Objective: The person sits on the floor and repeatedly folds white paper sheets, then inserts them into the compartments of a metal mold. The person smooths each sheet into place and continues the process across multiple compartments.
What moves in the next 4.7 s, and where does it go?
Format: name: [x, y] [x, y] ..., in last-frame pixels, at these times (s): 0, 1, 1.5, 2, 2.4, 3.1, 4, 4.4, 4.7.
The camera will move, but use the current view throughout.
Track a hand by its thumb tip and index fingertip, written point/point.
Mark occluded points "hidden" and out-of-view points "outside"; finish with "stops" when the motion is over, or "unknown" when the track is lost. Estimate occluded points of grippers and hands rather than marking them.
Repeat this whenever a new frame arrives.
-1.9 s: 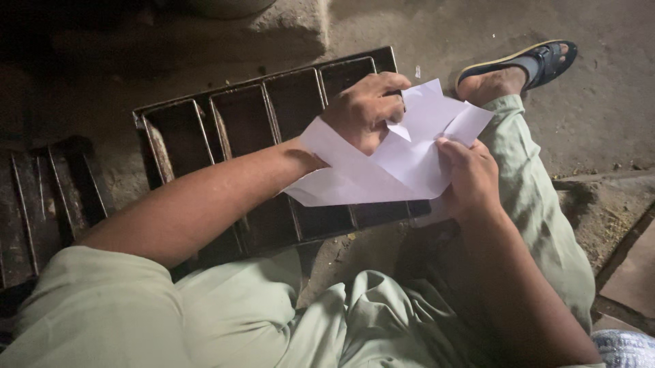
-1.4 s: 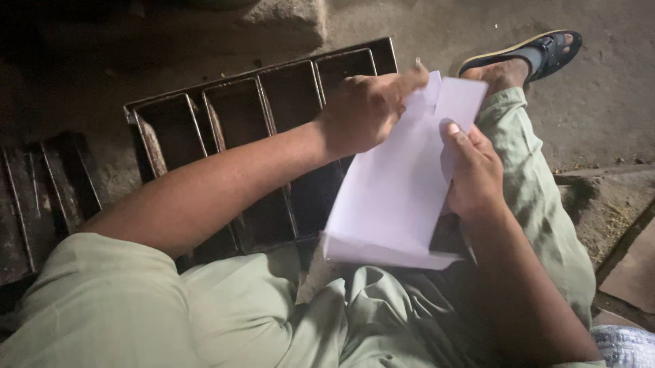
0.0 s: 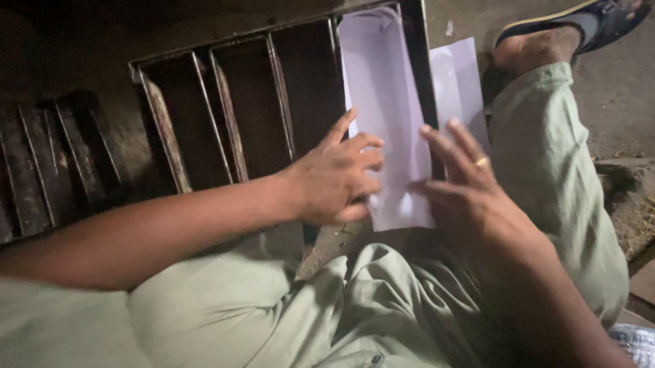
white paper liner: [384, 121] [383, 120] [380, 104] stops
white paper liner: [458, 87] [458, 87] [458, 87] [459, 109] [458, 122] [458, 107] [385, 174] [377, 192] [364, 212]
left hand: [362, 200]/[364, 192] [379, 92]/[375, 50] [376, 194]/[378, 162] [373, 205]/[380, 171] [390, 174]/[393, 150] [374, 152]/[376, 141] [374, 119]/[376, 123] [375, 94]/[397, 81] [387, 119]/[392, 115]
right hand: [438, 212]/[414, 191] [380, 227]/[376, 186] [484, 271]/[468, 254] [432, 167]/[430, 162] [479, 127]/[479, 126] [454, 160]/[461, 164] [443, 126]/[433, 122] [431, 125]/[417, 112] [412, 133]/[413, 103]

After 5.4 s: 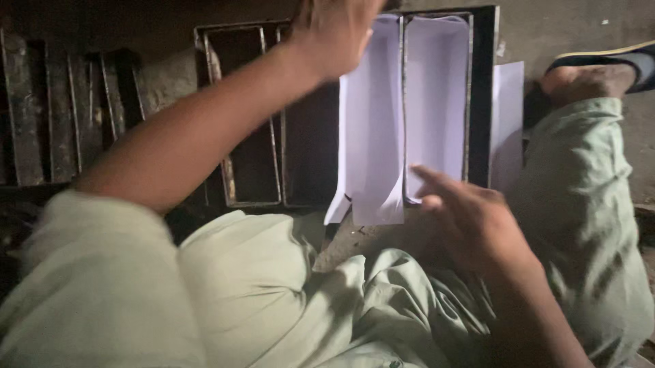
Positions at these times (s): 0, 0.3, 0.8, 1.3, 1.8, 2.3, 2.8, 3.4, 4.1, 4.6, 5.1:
white paper liner: [370, 123] [371, 121] [371, 115] [373, 131] [343, 102] stops
white paper liner: [508, 123] [508, 123] [508, 123] [508, 123] [508, 123] [503, 128] [512, 128] [358, 154] [338, 153] [329, 169] [320, 136]
right hand: [432, 207]/[411, 162] [413, 215]/[391, 193] [381, 231]/[390, 198] [362, 239]/[358, 198] outside/[425, 320] [462, 174]/[462, 171] [503, 172]/[508, 177] [337, 222]/[327, 200] [371, 102]/[393, 53] [367, 86]/[360, 68] [350, 175]/[357, 119]

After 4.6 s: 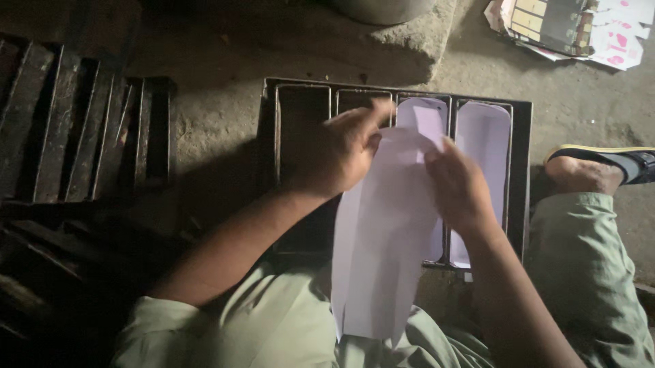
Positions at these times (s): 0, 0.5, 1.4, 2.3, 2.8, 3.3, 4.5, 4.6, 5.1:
white paper liner: [384, 230] [364, 194] [361, 166] stops
white paper liner: [533, 204] [533, 204] [533, 204] [533, 204] [533, 204] hidden [401, 222] [395, 221] [393, 227]
left hand: [384, 133]/[398, 113] [353, 73]/[355, 77] [354, 246]/[332, 236] [347, 177]/[347, 147] [343, 172]/[348, 136] [344, 164]/[345, 126] [382, 164]/[383, 167] [374, 153]/[378, 153] [377, 142]/[376, 137]
right hand: [425, 160]/[418, 143] [396, 236]/[407, 185] [364, 280]/[360, 240] [488, 362]/[445, 280] [479, 235]/[496, 205] [437, 192]/[452, 154] [445, 171]/[447, 166] [438, 158]/[433, 155] [427, 157]/[422, 142]

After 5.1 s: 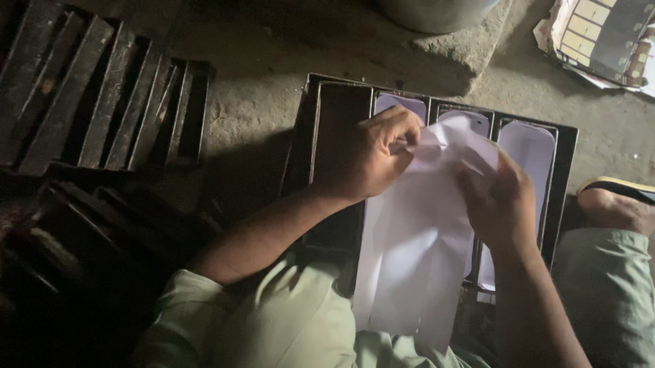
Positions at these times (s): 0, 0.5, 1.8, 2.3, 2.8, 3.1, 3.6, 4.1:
white paper liner: [418, 235] [433, 240] [334, 180] [331, 177] [338, 153] [336, 144] [334, 170] [338, 166]
left hand: [417, 149]/[417, 144] [434, 165]/[431, 139] [336, 71]/[341, 70] [274, 227]/[307, 220] [333, 232]/[314, 233] [335, 186]/[334, 179] [341, 137]/[340, 129] [310, 149]/[303, 114]
right hand: [463, 170]/[460, 155] [453, 185]/[450, 162] [367, 268]/[363, 208] [372, 258]/[341, 231] [334, 269]/[339, 238] [325, 266]/[329, 225] [330, 270]/[314, 225] [364, 301]/[363, 276]

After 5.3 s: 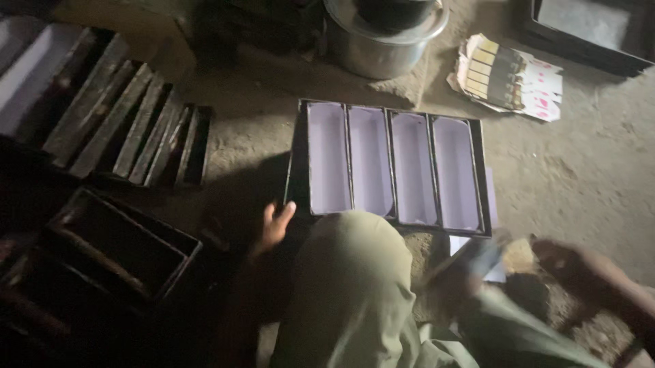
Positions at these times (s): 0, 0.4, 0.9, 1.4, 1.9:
white paper liner: [455, 174] [455, 173] [414, 149] [88, 36] outside
white paper liner: [413, 169] [412, 167] [371, 146] [21, 27] outside
white paper liner: [370, 162] [370, 162] [325, 141] outside outside
white paper liner: [329, 157] [327, 157] [272, 137] outside outside
four-compartment metal mold: [390, 167] [392, 167] [350, 152] outside outside
left hand: [292, 201]/[279, 201] [294, 199]/[287, 201] [229, 201]/[228, 207] outside [163, 143]/[151, 118]
right hand: [538, 265]/[530, 242] [483, 195]/[479, 192] [451, 176]/[450, 181] [166, 95]/[168, 109] [367, 246]/[363, 226]

